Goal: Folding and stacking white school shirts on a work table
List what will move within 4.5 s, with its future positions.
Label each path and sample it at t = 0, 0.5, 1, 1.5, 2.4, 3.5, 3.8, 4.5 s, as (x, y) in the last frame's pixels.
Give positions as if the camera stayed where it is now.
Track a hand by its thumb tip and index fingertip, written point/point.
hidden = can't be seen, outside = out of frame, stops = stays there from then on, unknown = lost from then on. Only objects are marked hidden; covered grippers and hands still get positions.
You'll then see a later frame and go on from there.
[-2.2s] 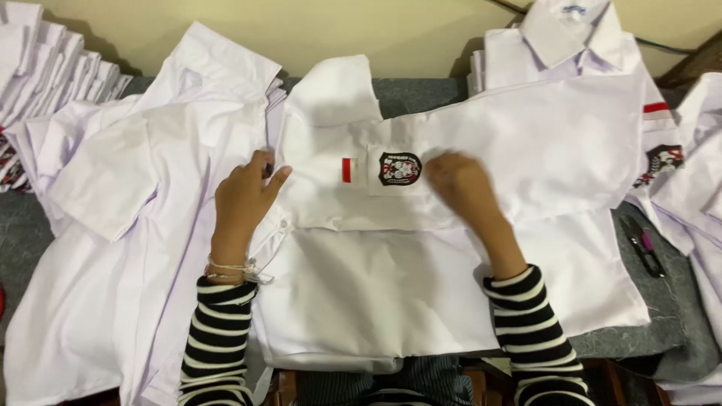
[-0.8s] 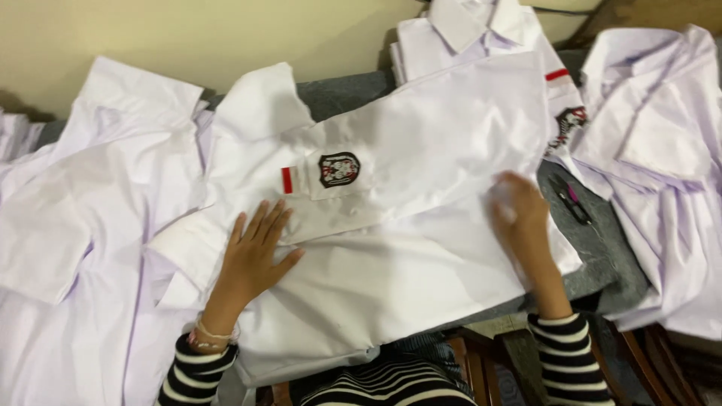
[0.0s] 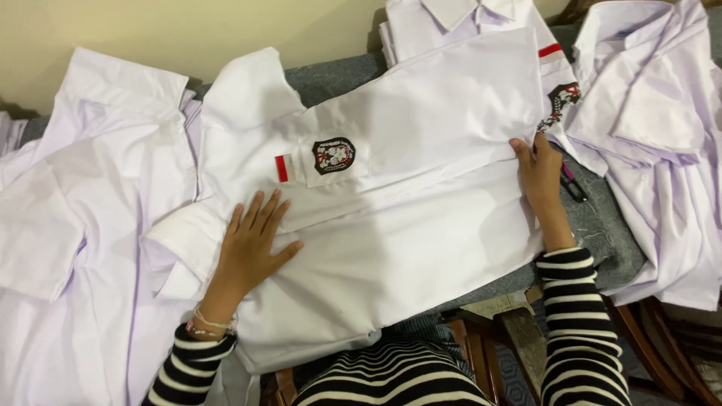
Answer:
white school shirt with pocket badge: (372, 201) (364, 199) (361, 192) stops
left hand: (301, 243)/(286, 202) (335, 223)/(326, 212) (337, 207)/(325, 207) (330, 196)/(332, 203) (323, 187)/(328, 193) (330, 202)/(328, 195) (327, 205)/(326, 197) (329, 204)/(321, 205)
right hand: (514, 141)/(527, 150) (407, 167)/(414, 156) (341, 200)/(342, 196) (340, 190)/(342, 188) (336, 209)/(341, 202) (337, 197)/(341, 197) (338, 197)/(341, 195) (338, 206)/(344, 206)

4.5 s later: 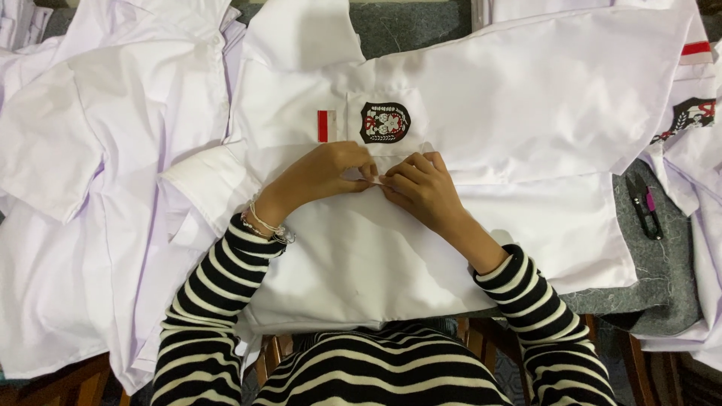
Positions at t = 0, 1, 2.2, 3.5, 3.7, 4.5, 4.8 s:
left hand: (375, 182)/(367, 181) (372, 185)/(359, 186) (374, 190)/(366, 181) (349, 136)/(355, 103) (371, 134)/(380, 111) (434, 172)/(427, 173) (434, 176)/(432, 173)
right hand: (383, 184)/(390, 185) (382, 182)/(394, 189) (383, 180)/(386, 186) (445, 164)/(435, 144) (450, 164)/(446, 155) (444, 176)/(445, 174) (446, 178)/(450, 173)

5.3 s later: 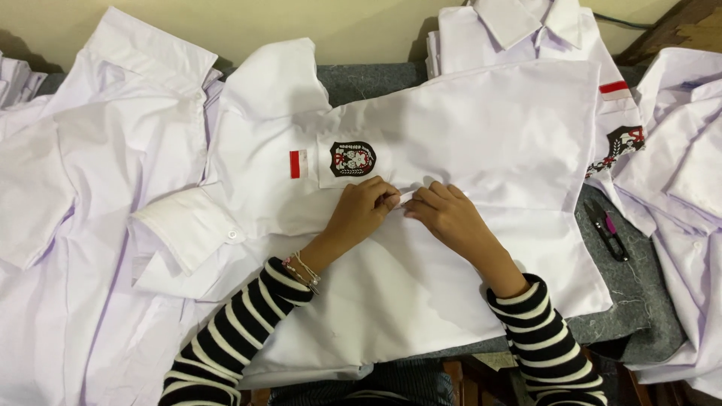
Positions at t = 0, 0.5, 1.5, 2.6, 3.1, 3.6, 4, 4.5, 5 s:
left hand: (399, 198)/(397, 200) (403, 205)/(396, 205) (403, 203)/(397, 206) (400, 214)/(400, 202) (399, 212)/(401, 203) stops

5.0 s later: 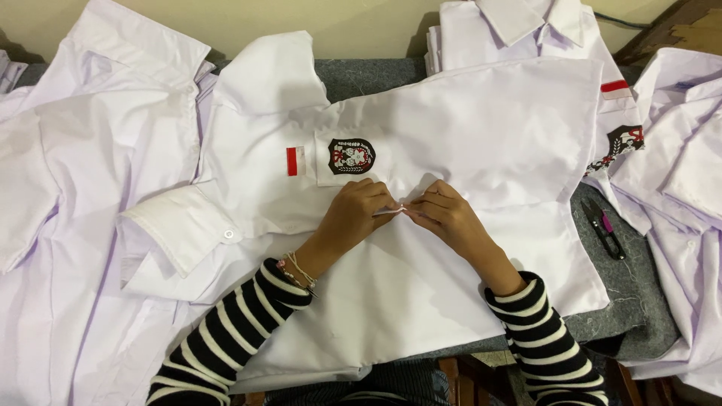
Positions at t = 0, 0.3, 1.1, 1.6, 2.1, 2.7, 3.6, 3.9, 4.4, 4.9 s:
white school shirt with pocket badge: (379, 209) (380, 209) (381, 211) (384, 213) (386, 211) (383, 212) (387, 214) (391, 215) (395, 223) (399, 233)
left hand: (396, 210)/(392, 210) (394, 213)/(391, 215) (396, 213)/(397, 200) (399, 212)/(397, 212) (392, 213)/(410, 194) (401, 220)/(418, 191) (397, 231)/(411, 187) (422, 254)/(434, 217) (385, 354)/(400, 362) (458, 269)/(450, 265)
right hand: (404, 213)/(408, 214) (404, 209)/(409, 213) (404, 207)/(411, 208) (589, 174)/(592, 178) (563, 205)/(575, 210) (569, 192)/(572, 193) (569, 178)/(583, 184) (576, 222)/(590, 225) (593, 274)/(607, 285) (533, 262)/(531, 249)

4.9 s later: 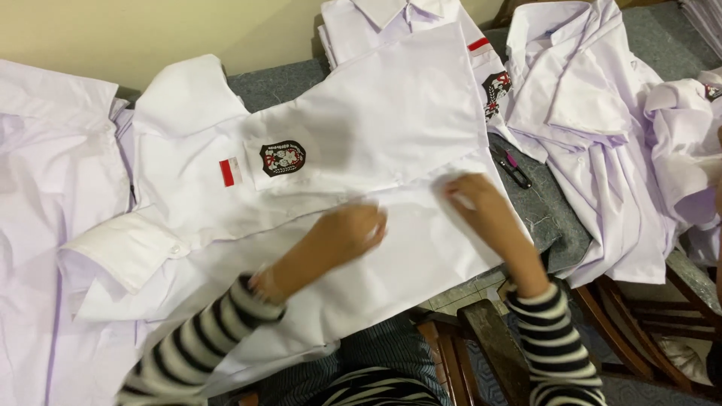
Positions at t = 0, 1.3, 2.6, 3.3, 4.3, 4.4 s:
left hand: (385, 226)/(378, 225) (392, 173)/(388, 178) (395, 176)/(395, 176) (397, 178)/(396, 175) (395, 179)/(389, 179) (396, 179)/(390, 179)
right hand: (450, 206)/(446, 195) (400, 190)/(403, 183) (402, 184)/(401, 181) (402, 179)/(413, 172) (401, 176)/(404, 177) (400, 176)/(405, 179)

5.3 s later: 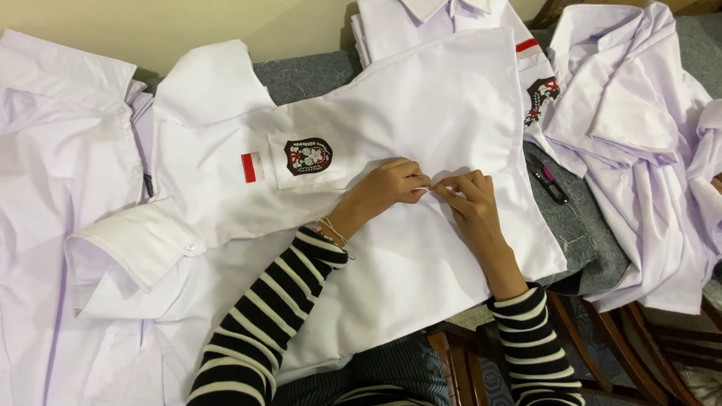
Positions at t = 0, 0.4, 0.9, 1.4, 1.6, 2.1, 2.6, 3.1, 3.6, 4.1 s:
white school shirt with pocket badge: (347, 205) (348, 210) (345, 209) (337, 215) (335, 221) (327, 230) (328, 232) (330, 234) (309, 269) (289, 289)
left hand: (426, 189)/(420, 187) (422, 210)/(414, 205) (185, 360)/(176, 379) (185, 362)/(185, 381) (142, 365)/(130, 371) (150, 378)/(95, 362) (149, 377)/(114, 357) (128, 366)/(132, 351) (30, 374)/(42, 357) outside
right hand: (442, 190)/(435, 192) (475, 173)/(474, 177) (518, 183)/(535, 166) (542, 171)/(544, 181) (550, 189)/(551, 194) (373, 308)/(356, 303) outside (490, 186)/(514, 173) (496, 260)/(523, 282) (431, 267)/(430, 253)

